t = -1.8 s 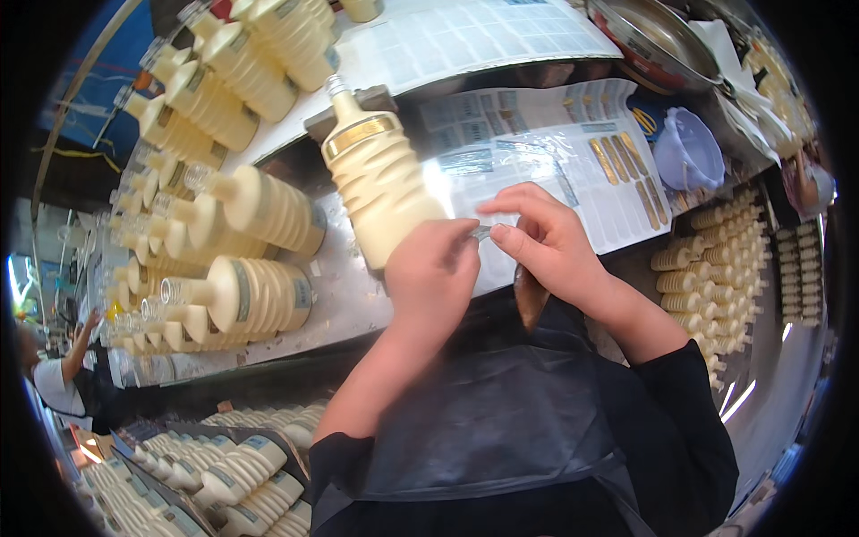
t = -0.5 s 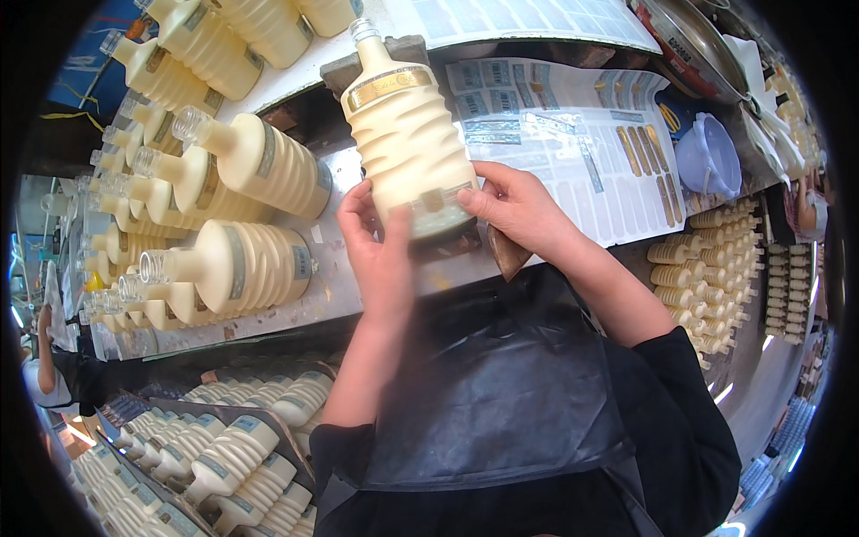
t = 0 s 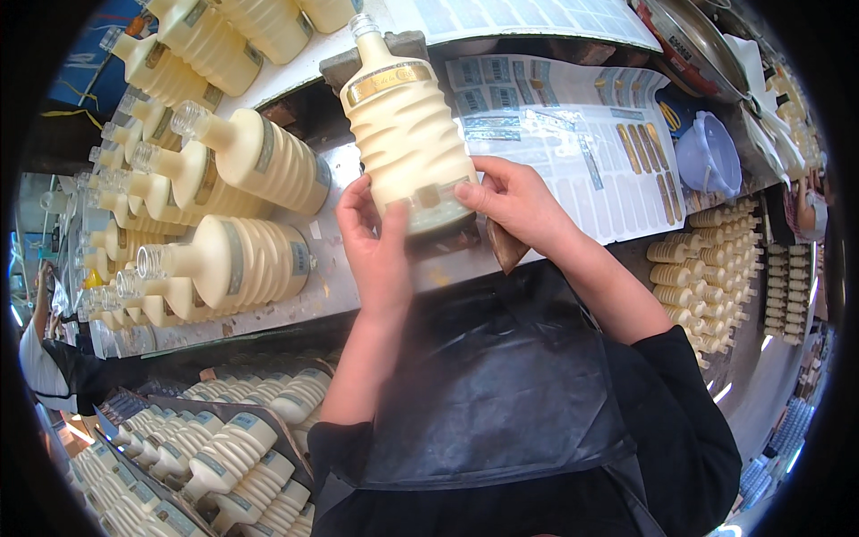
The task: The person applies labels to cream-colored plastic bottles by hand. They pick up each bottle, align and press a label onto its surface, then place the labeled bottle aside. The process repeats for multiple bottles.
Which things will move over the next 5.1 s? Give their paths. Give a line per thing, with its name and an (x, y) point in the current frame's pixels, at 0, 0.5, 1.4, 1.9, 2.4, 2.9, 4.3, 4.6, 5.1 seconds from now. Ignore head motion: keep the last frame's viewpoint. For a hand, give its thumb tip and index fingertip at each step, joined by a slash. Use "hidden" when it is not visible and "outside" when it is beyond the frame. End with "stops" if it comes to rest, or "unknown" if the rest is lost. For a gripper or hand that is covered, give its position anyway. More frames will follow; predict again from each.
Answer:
brown flat scraper: (505, 244) (505, 244) (505, 244) (505, 248) (506, 249) (521, 235) (527, 264) (515, 247) (501, 247)
blue label strip with gold emblem: (428, 197) (427, 197) (427, 195) (430, 197) (431, 198) (430, 198) (409, 203) (422, 201) (422, 200)
left hand: (400, 203)/(367, 178) (401, 202)/(368, 177) (398, 204)/(367, 175) (401, 205)/(367, 178) (400, 207)/(369, 178) (395, 218)/(363, 182) (406, 230)/(358, 191) (406, 230)/(362, 191) (383, 209)/(366, 186)
right hand: (457, 190)/(452, 173) (457, 188)/(453, 170) (460, 183)/(449, 168) (460, 188)/(453, 171) (457, 191)/(454, 170) (487, 166)/(467, 165) (499, 204)/(463, 176) (479, 180)/(462, 162) (456, 188)/(447, 171)

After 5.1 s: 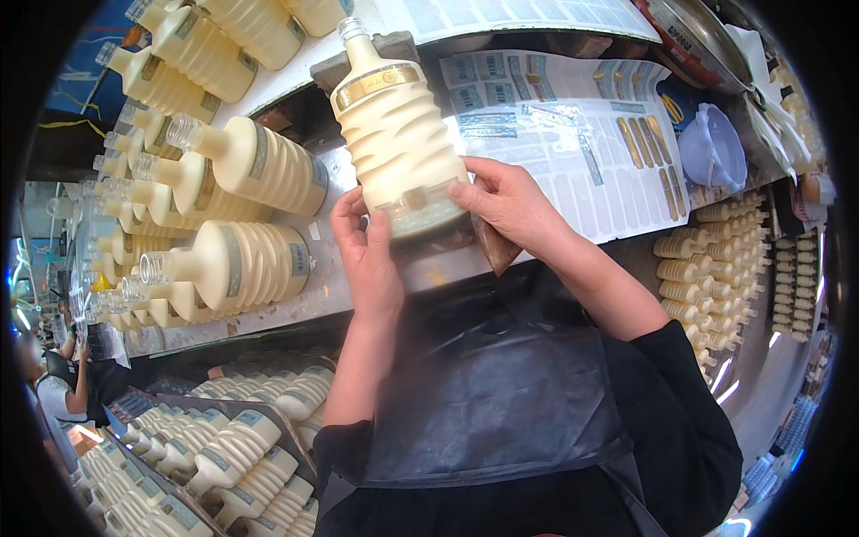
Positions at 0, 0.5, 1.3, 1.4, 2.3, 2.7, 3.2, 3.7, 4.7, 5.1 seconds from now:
brown flat scraper: (497, 246) (477, 172) (440, 186) (480, 184) hidden hidden (449, 194) (445, 226) (490, 174) (428, 193)
blue label strip with gold emblem: (416, 200) (420, 199) (415, 202) (422, 200) (438, 188) (444, 187) (421, 198) stops
left hand: (377, 210)/(362, 188) (408, 219)/(359, 183) (384, 201)/(356, 180) (382, 204)/(361, 180) (425, 222)/(373, 180) (424, 219)/(379, 179) (430, 222)/(374, 179) (402, 198)/(348, 170) (398, 215)/(351, 172) (429, 213)/(362, 169)
right hand: (449, 187)/(442, 170) (480, 158)/(471, 145) (456, 193)/(452, 161) (485, 181)/(486, 150) (462, 255)/(439, 254) (442, 277)/(428, 267) (459, 191)/(464, 164) (455, 207)/(462, 180) (496, 178)/(502, 160) (461, 227)/(444, 211)

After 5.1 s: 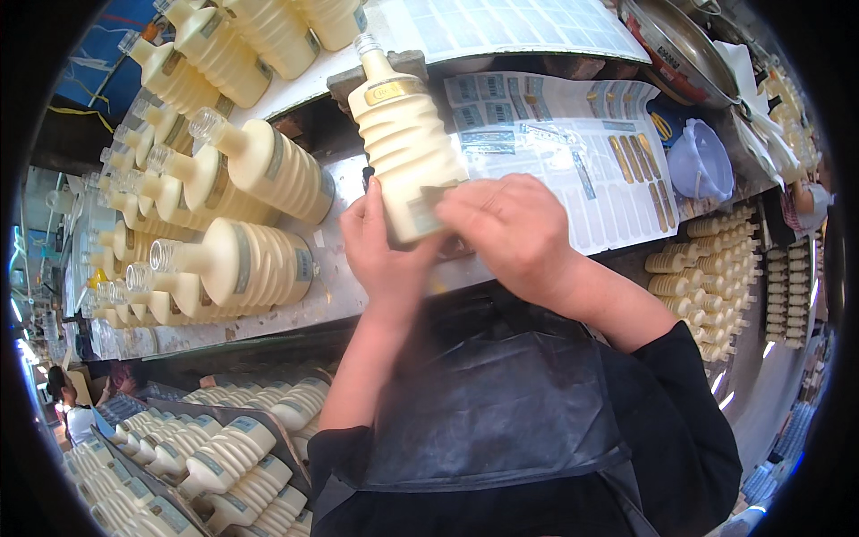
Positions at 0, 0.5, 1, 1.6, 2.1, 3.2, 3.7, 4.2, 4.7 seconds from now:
brown flat scraper: (438, 199) (456, 214) (470, 226) (480, 205) (556, 249) hidden hidden (571, 266) (477, 228)
blue label strip with gold emblem: (423, 208) (447, 197) (420, 209) (418, 209) hidden hidden hidden hidden hidden
blue patterned label strip: (584, 176) (584, 176) (584, 176) (584, 176) (584, 176) (585, 227) (560, 206) (509, 189) (434, 164)
left hand: (434, 223)/(373, 177) (429, 222)/(378, 176) (426, 232)/(370, 182) (413, 232)/(369, 192) (437, 216)/(397, 169) (525, 246)/(530, 231) (548, 196)/(543, 190) (494, 169)/(481, 144) (410, 165)/(392, 160)
right hand: (466, 233)/(453, 215) (442, 269)/(431, 254) (475, 203)/(479, 188) (486, 186)/(480, 174) (521, 190)/(512, 219) (588, 263)/(587, 248) (574, 258)/(562, 238) (546, 218)/(531, 196) (453, 177)/(469, 169)

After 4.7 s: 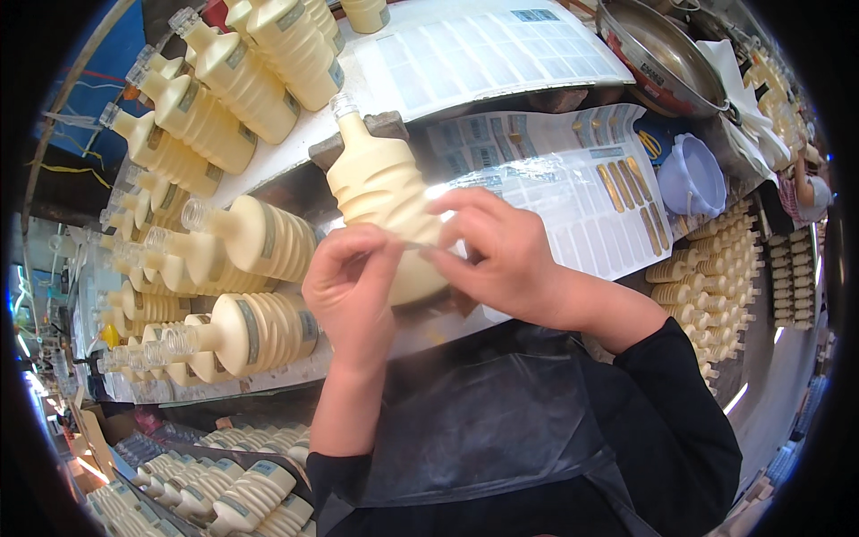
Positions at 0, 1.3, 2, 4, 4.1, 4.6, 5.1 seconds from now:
brown flat scraper: (463, 298) (456, 203) (460, 197) (454, 210) (457, 210) (452, 214) (470, 231)
blue patterned label strip: (415, 247) (371, 172) (382, 167) (376, 172) stops
left hand: (394, 243)/(376, 243) (338, 177)/(341, 183) (347, 172)/(342, 167) (345, 182)/(341, 167) (350, 184)/(342, 167) (352, 178)/(344, 168) (390, 222)/(325, 184)
right hand: (437, 249)/(451, 241) (404, 155)/(411, 162) (416, 150)/(422, 154) (409, 148)/(399, 148) (410, 147)/(399, 148) (399, 158)/(398, 156) (427, 167)/(409, 156)

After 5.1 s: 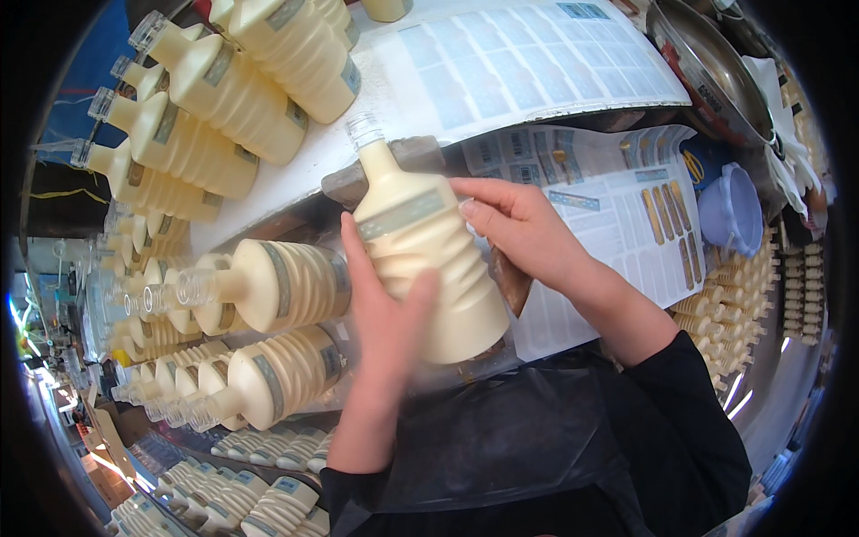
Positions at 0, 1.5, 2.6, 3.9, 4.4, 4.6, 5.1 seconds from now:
brown flat scraper: (511, 281) (514, 272) (486, 251) (494, 210) (492, 195) (540, 232) (513, 302)
blue patterned label strip: (401, 216) (412, 207) (402, 211) (414, 205) (416, 206) (418, 206) (408, 212)
left hand: (421, 268)/(342, 216) (432, 259)/(353, 220) (358, 220)/(355, 203) (363, 222)/(362, 199) (353, 232)/(361, 198) (354, 233)/(362, 198) (375, 247)/(356, 204)
right hand: (465, 204)/(441, 184) (482, 201)/(460, 176) (431, 182)/(419, 179) (488, 163)/(464, 160) (500, 162)/(481, 145) (500, 181)/(475, 180) (461, 236)/(449, 215)

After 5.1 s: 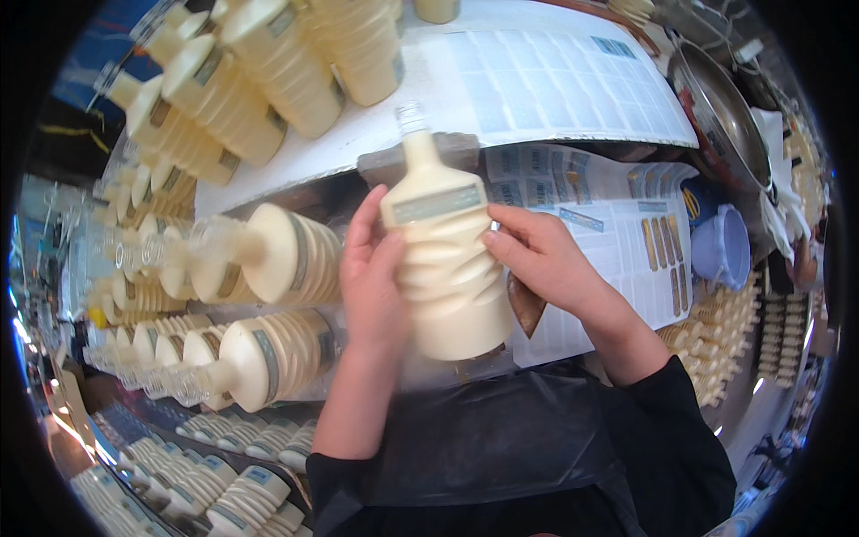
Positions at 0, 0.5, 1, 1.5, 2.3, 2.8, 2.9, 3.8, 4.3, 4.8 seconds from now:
cream ribbed bottle: (443, 254) (438, 255) (442, 256) (444, 256) (444, 256) (445, 255) (444, 255) (448, 230) (447, 258) (449, 259)
brown flat scraper: (525, 303) (508, 324) (514, 314) (509, 264) (508, 264) (509, 258) (513, 226) (460, 184) (419, 153) (437, 157)
blue patterned label strip: (436, 204) (420, 210) (422, 210) (429, 209) (430, 211) (434, 207) (431, 208) (449, 201) (422, 208) (417, 208)
left hand: (398, 233)/(383, 188) (380, 237)/(376, 190) (382, 238)/(373, 191) (374, 206)/(381, 191) (377, 206)/(382, 192) (379, 206)/(384, 190) (379, 207)/(384, 189) (365, 215)/(393, 188) (388, 203)/(396, 186) (413, 202)/(396, 186)
right hand: (486, 234)/(472, 214) (480, 244)/(482, 231) (477, 241)/(470, 219) (465, 185)/(462, 184) (461, 187)/(462, 184) (472, 181)/(468, 176) (494, 174)/(484, 162) (432, 285)/(420, 268) (443, 161)/(433, 118) (461, 151)/(456, 114)

